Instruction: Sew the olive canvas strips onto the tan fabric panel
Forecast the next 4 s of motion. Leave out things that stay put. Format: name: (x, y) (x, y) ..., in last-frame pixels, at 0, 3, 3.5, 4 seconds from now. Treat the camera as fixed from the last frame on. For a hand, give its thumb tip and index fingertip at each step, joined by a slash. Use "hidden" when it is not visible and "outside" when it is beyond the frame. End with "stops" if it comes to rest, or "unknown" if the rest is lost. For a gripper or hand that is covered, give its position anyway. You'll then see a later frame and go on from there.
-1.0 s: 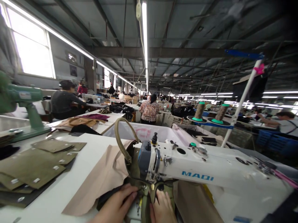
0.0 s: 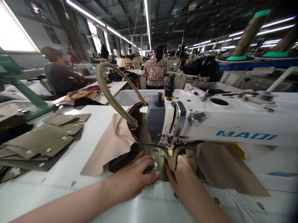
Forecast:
olive bag with handles and tan lining: (161, 158) (170, 175) (160, 167) (156, 149)
left hand: (149, 179)/(160, 176) outside/(148, 216) (135, 162)/(148, 157) (144, 143)/(154, 144)

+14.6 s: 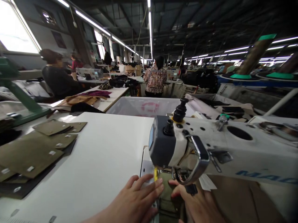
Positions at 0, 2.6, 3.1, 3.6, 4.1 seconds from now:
tan fabric panel with olive edge: (223, 201) (223, 202) (228, 207) (229, 212) (229, 210)
olive canvas strip: hidden hidden (139, 219) outside (146, 220)
right hand: (181, 221)/(168, 195) (182, 212)/(158, 192) (186, 219)/(164, 199) outside/(164, 203) outside/(163, 206)

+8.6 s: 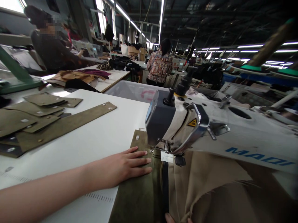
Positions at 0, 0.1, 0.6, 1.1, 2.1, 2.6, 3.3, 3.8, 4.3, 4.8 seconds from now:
tan fabric panel with olive edge: hidden hidden hidden (214, 198) outside (221, 211) (210, 183) (205, 175) (207, 173) (209, 171)
olive canvas strip: (137, 189) (137, 189) (136, 187) (133, 171) (134, 202) (136, 183) (141, 164) (140, 151) (143, 143) (144, 140)
left hand: (136, 175)/(152, 172) (137, 173)/(152, 170) (136, 182)/(154, 165) (140, 178)/(153, 160) outside outside (135, 214)/(153, 189) (142, 181)/(155, 167) (144, 173)/(154, 161) (142, 183)/(153, 160)

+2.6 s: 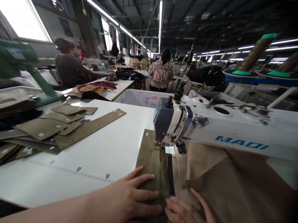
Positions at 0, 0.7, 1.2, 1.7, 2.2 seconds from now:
tan fabric panel with olive edge: (220, 191) (211, 171) (207, 165) (207, 161) (211, 163)
olive canvas strip: (148, 173) (151, 159) (149, 148) (151, 142) (152, 139)
left hand: outside/(163, 211) (149, 197)/(163, 179) (153, 172)/(164, 161) (154, 166)/(162, 157) (153, 174)/(161, 155)

